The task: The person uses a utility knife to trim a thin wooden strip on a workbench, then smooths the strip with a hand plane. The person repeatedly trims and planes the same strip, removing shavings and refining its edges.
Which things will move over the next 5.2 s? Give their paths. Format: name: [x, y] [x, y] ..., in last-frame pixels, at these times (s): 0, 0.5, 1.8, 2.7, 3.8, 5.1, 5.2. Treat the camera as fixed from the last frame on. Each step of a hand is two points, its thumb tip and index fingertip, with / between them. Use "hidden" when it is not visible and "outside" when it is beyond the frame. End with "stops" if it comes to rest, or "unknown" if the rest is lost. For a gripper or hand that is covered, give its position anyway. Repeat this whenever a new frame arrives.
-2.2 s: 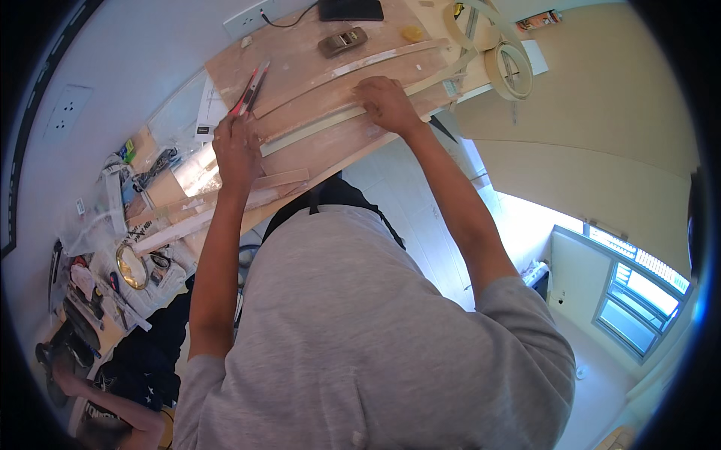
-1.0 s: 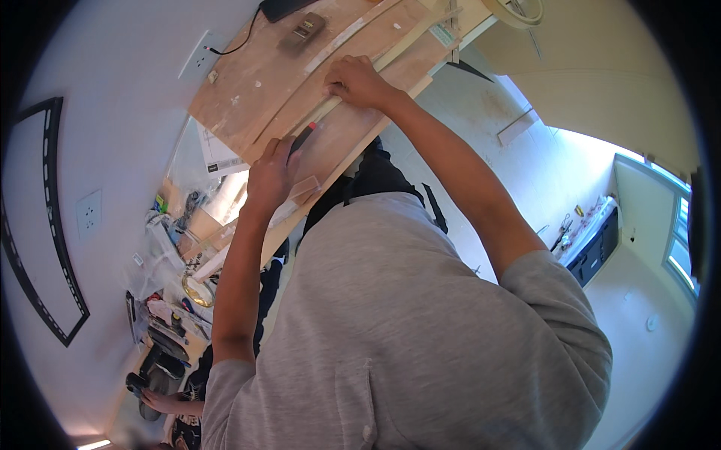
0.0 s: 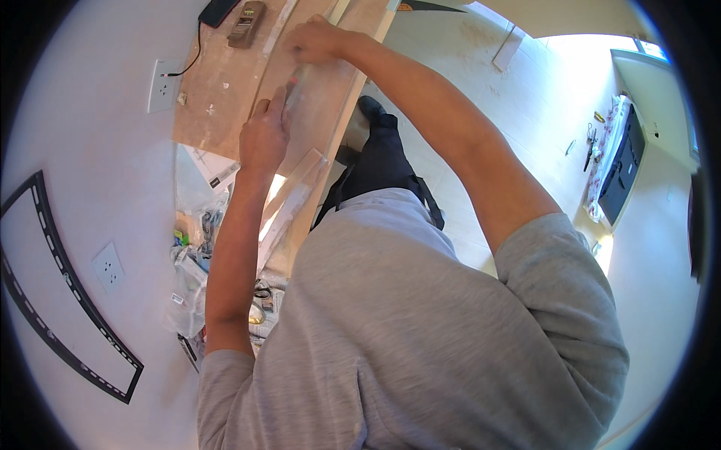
red and black utility knife: [288, 92] [279, 109] [265, 142] [259, 138] [247, 165] [199, 177] [200, 207]
thin wooden strip: [306, 51] [306, 52] [296, 72] [293, 74] [292, 71] [278, 35] [276, 36]
flexible cream edge-banding strip: [309, 67] [304, 72] [291, 96] [287, 100] [283, 107] [318, 3] [319, 6]
left hand: [284, 109]/[280, 87] [277, 128]/[271, 107] [266, 157]/[260, 137] [261, 156]/[257, 141] [249, 176]/[245, 160] [230, 162]/[208, 155] [219, 151]/[213, 137]
right hand: [292, 61]/[292, 60] [297, 59]/[291, 57] [283, 89]/[289, 78] [269, 94]/[280, 83] [270, 102]/[274, 83] [276, 57]/[263, 53] [276, 61]/[261, 57]

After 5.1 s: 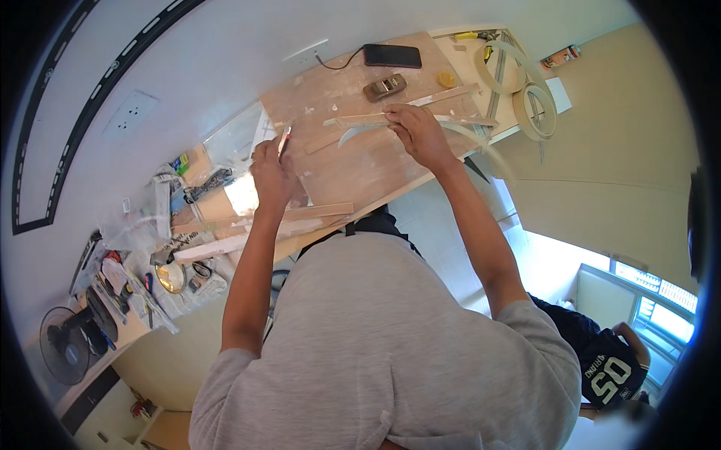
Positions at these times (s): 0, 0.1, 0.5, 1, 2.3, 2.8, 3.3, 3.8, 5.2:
red and black utility knife: [281, 144] [284, 163] stops
thin wooden strip: [408, 118] [409, 119] [409, 122] [410, 120] [420, 148] [418, 151] [417, 148] [414, 145] [532, 159]
flexible cream edge-banding strip: [445, 125] [446, 128] [447, 126] [453, 121] [445, 144] [434, 146] [429, 144] [431, 150] [515, 165]
left hand: [289, 155]/[281, 134] [305, 143]/[306, 130] [325, 131]/[328, 123] [336, 140]/[333, 127] [360, 153]/[355, 139] [349, 155]/[347, 143] [342, 141]/[339, 131] [338, 123]/[334, 103] [434, 178]/[439, 164]
right hand: [393, 128]/[389, 118] [393, 132]/[390, 121] [388, 135]/[387, 129] [393, 136]/[396, 133] [377, 163]/[378, 142] [362, 156]/[362, 147] [357, 147]/[360, 141] [351, 129]/[352, 114] [587, 107]/[572, 89]

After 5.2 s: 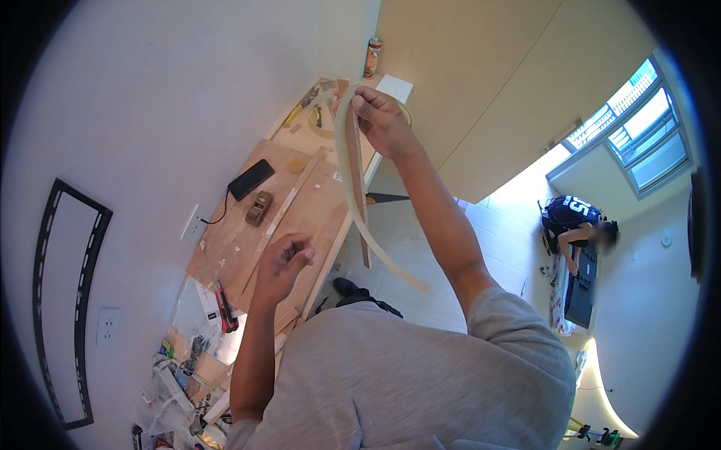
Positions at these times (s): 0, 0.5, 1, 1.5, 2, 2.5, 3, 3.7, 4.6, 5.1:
red and black utility knife: [224, 308] [224, 308] [224, 308] [224, 308] [222, 304] [213, 266] [227, 239] [288, 222] [294, 219] [285, 238]
thin wooden strip: [356, 174] [318, 162] [299, 162] [318, 264] [312, 264] [307, 266] [291, 263] [301, 249] stops
flexible cream edge-banding strip: [348, 191] [313, 196] [286, 208] [313, 256] [306, 263] [301, 265] [287, 260] [295, 243] [297, 232] [295, 242]
left hand: [309, 251]/[309, 237] [305, 116]/[300, 110] [288, 137]/[283, 127] [227, 323]/[217, 320] [232, 319]/[214, 308] [218, 284]/[215, 276] [225, 258]/[224, 250] [286, 235]/[286, 223] [290, 236]/[292, 226] [281, 261]/[284, 246]
right hand: [355, 97]/[338, 98] [320, 61]/[298, 59] [319, 72]/[310, 70] [334, 177]/[332, 174] [320, 191]/[322, 187] [313, 200]/[318, 185] [313, 200]/[325, 182] [315, 214]/[325, 193] [314, 214]/[316, 205] [315, 215]/[318, 204]

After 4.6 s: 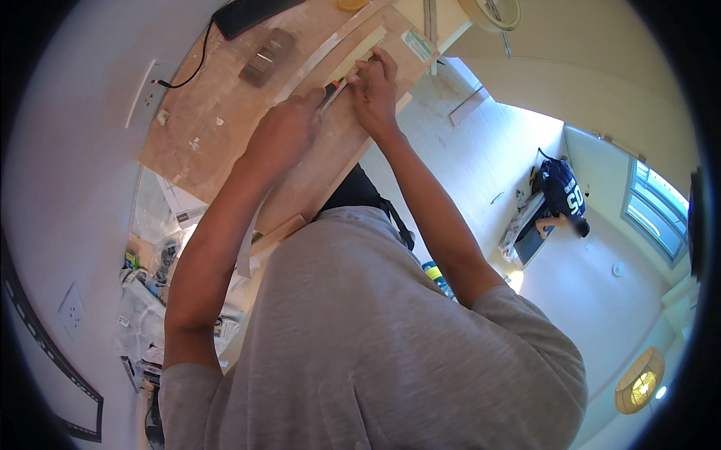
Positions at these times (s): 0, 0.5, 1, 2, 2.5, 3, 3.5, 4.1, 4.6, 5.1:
red and black utility knife: [330, 92] [308, 121] [288, 136] [304, 131] [291, 144] [322, 94] [319, 107] [326, 95] [296, 139] [213, 146]
thin wooden strip: [320, 115] [315, 120] [308, 121] [307, 131] [307, 129] [317, 115] [322, 113] [319, 113] [312, 121] [294, 146]
flexible cream edge-banding strip: [318, 96] [310, 108] [304, 113] [307, 117] [300, 123] [313, 91] [315, 99] [315, 93] [304, 115] [284, 146]
left hand: [314, 115]/[318, 96] [294, 152]/[299, 126] [275, 148]/[277, 126] [286, 159]/[287, 142] [275, 173]/[277, 155] [307, 122]/[308, 100] [300, 138]/[304, 117] [310, 122]/[312, 99] [282, 160]/[285, 141] [206, 157]/[204, 147]
right hand: [352, 77]/[359, 64] [351, 77]/[361, 63] [350, 75]/[360, 61] [351, 81]/[354, 69] [335, 84]/[355, 63] [352, 78]/[360, 64] [350, 80]/[356, 66] [346, 79]/[353, 65] [345, 76]/[349, 66] [345, 79]/[376, 50]

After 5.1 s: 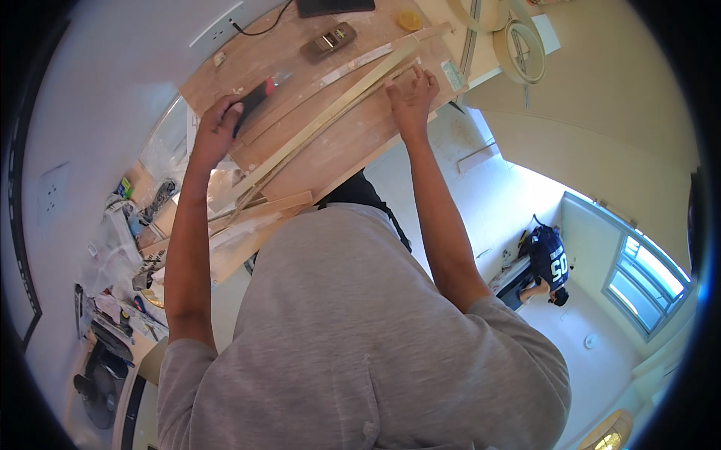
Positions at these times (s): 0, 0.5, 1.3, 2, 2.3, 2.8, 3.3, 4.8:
red and black utility knife: [255, 99] [298, 126] [222, 109] [243, 91] stops
thin wooden strip: [321, 132] [317, 139] [313, 142] [353, 137] [354, 155] [382, 124] [382, 100] [429, 101]
flexible cream edge-banding strip: [315, 124] [314, 129] [301, 135] [267, 127] stops
left hand: [244, 107]/[244, 99] [285, 147]/[286, 127] [216, 128]/[214, 107] [203, 138]/[199, 127] [214, 191]/[231, 187] [236, 214]/[237, 194] [242, 239]/[238, 224] [306, 181]/[312, 175]
right hand: [384, 86]/[416, 69] [344, 116]/[375, 91] [347, 114]/[378, 91] [380, 123]/[382, 113] [427, 146]/[423, 126] [439, 117]/[432, 78] [456, 51]/[438, 35] [462, 93]/[440, 68]

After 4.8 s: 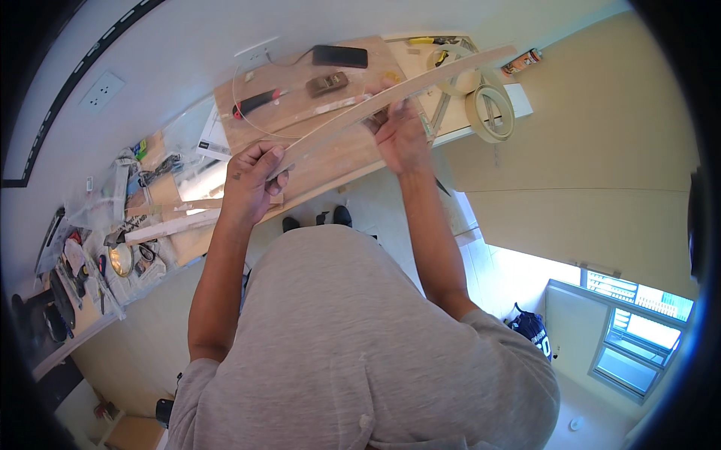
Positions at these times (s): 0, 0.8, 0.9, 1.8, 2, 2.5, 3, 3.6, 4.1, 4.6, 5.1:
thin wooden strip: [377, 102] [399, 96] [410, 96] [418, 98] [414, 104] [436, 130] [436, 155] [413, 194] [353, 145] [356, 141] [342, 145]
small wooden hand plane: [327, 84] [327, 84] [327, 84] [327, 84] [327, 84] [327, 84] [327, 84] [321, 86] [310, 85] [275, 161] [272, 144]
left hand: [280, 149]/[286, 151] [286, 146]/[283, 131] [287, 146]/[283, 130] [297, 160]/[292, 152] [316, 183]/[316, 172] [317, 174]/[322, 162] [327, 80]/[327, 61] [313, 95]/[308, 77] [308, 101]/[297, 85] [273, 174]/[273, 158] [270, 153]/[268, 140]
right hand: [403, 98]/[391, 85] [405, 102]/[398, 88] [403, 102]/[397, 89] [408, 95]/[400, 89] [422, 98]/[413, 91] [439, 135]/[430, 123] [439, 195]/[435, 184] [438, 214]/[437, 198] [380, 139]/[366, 129] [351, 155]/[353, 134] [340, 149]/[368, 135]

